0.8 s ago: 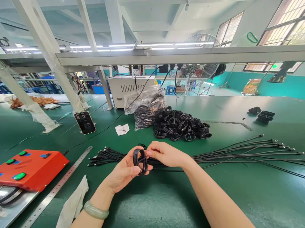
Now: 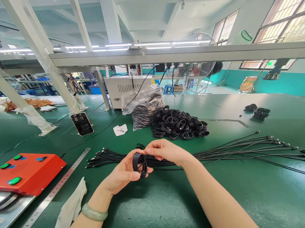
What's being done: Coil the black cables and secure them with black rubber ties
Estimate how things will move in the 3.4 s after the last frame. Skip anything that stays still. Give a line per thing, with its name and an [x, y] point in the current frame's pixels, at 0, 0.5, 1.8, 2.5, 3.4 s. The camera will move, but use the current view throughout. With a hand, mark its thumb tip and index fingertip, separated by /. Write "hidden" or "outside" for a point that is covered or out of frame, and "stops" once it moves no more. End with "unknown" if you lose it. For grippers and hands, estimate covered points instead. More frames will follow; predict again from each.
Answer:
black cable: [140, 165] [142, 156] [138, 155] [142, 148] hidden
left hand: [140, 175]/[143, 152] [148, 165]/[144, 144] [134, 147]/[138, 142] [129, 144]/[136, 141] [139, 153]/[139, 148]
right hand: [146, 149]/[147, 153] [143, 151]/[147, 158] [139, 167]/[143, 164] [149, 149]/[148, 151] [170, 161]/[167, 164]

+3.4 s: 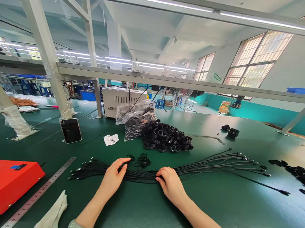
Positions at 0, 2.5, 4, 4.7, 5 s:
black cable: hidden [190, 181] [190, 224] outside [201, 207]
left hand: [130, 164]/[130, 159] [154, 212]/[153, 216] [142, 224]/[156, 199] [134, 213]/[133, 183] outside/[166, 224]
right hand: [159, 174]/[156, 177] [222, 175]/[212, 161] unknown

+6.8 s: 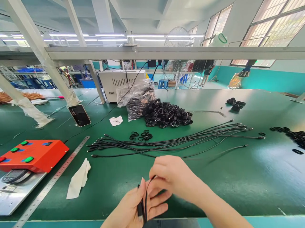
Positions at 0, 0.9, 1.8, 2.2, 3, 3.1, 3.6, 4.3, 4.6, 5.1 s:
black cable: [145, 201] [140, 195] [125, 183] [126, 188] [116, 182] [121, 181] [137, 162] [142, 165] [141, 164] [141, 167]
left hand: [147, 178]/[163, 178] [145, 181]/[152, 170] [127, 167]/[129, 155] [131, 170]/[140, 162] [111, 164]/[120, 151] [116, 162]/[123, 149] [143, 147]/[150, 163] [152, 159]/[157, 156] [154, 163]/[160, 168] [150, 172]/[160, 175]
right hand: [150, 175]/[154, 176] [150, 190]/[155, 193] [162, 201]/[165, 207] [159, 213]/[170, 224] [164, 191]/[164, 197] [162, 200]/[166, 208] [150, 149]/[151, 157] [142, 164]/[142, 177] [145, 172]/[145, 180] [148, 175]/[152, 177]

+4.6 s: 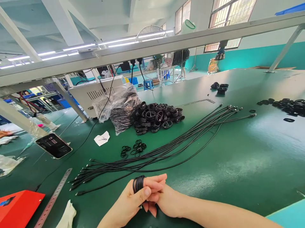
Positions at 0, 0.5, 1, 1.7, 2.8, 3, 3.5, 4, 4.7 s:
black cable: [139, 188] [139, 194] [144, 184] [144, 187] [140, 183] [140, 181] [142, 182] [142, 181] [144, 180]
left hand: [152, 184]/[161, 188] [150, 200]/[162, 198] [142, 179]/[145, 182] [136, 178]/[148, 166] [137, 169]/[143, 168] [138, 170]/[142, 168] [142, 172]/[145, 169] [145, 173]/[149, 169] [146, 171]/[150, 171]
right hand: [146, 195]/[148, 207] [150, 200]/[155, 202] [143, 181]/[146, 189] [140, 181]/[140, 198] [148, 181]/[154, 197] [145, 179]/[153, 197] [147, 177]/[157, 191] [149, 177]/[156, 192] [149, 178]/[150, 188]

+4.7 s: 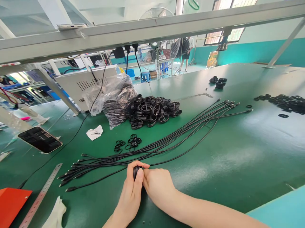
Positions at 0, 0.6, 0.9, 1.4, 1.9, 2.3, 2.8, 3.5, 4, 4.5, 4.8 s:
black cable: [138, 175] [136, 174] [136, 175] [140, 183] [140, 181] [142, 176] [123, 165] [112, 166] [127, 169] [118, 171] [121, 166]
black rubber tie: hidden hidden hidden hidden hidden hidden hidden [123, 164] [131, 179] [128, 163] [124, 166]
left hand: [140, 167]/[144, 166] [136, 164]/[140, 163] [137, 165]/[141, 166] [150, 183]/[136, 156] [145, 185]/[149, 171] [146, 179]/[148, 175] [130, 159]/[133, 159] [121, 156]/[125, 159] [135, 170]/[134, 161] [131, 164]/[125, 151] [126, 164]/[122, 150]
right hand: [144, 173]/[144, 182] [141, 172]/[143, 184] [140, 175]/[142, 184] [143, 178]/[142, 173] [147, 179]/[139, 177] [134, 179]/[139, 175] [127, 149]/[127, 150] [122, 165]/[126, 167] [133, 173]/[128, 162] [123, 156]/[126, 153] [127, 139]/[127, 140]

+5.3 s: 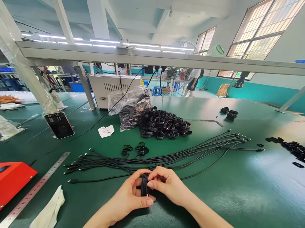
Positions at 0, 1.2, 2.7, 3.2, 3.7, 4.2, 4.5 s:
black cable: [145, 185] [147, 185] [146, 185] [148, 184] [147, 184] [152, 186] [152, 185]
left hand: [154, 201]/[151, 173] [148, 194]/[149, 164] [154, 196]/[149, 171] [154, 197]/[151, 170] [154, 194]/[150, 169] [151, 185]/[150, 189] [150, 183]/[153, 198]
right hand: [148, 184]/[150, 182] [153, 176]/[153, 180] [150, 182]/[151, 185] [150, 180]/[158, 186] [149, 180]/[157, 187] [156, 178]/[148, 175] [158, 177]/[151, 178]

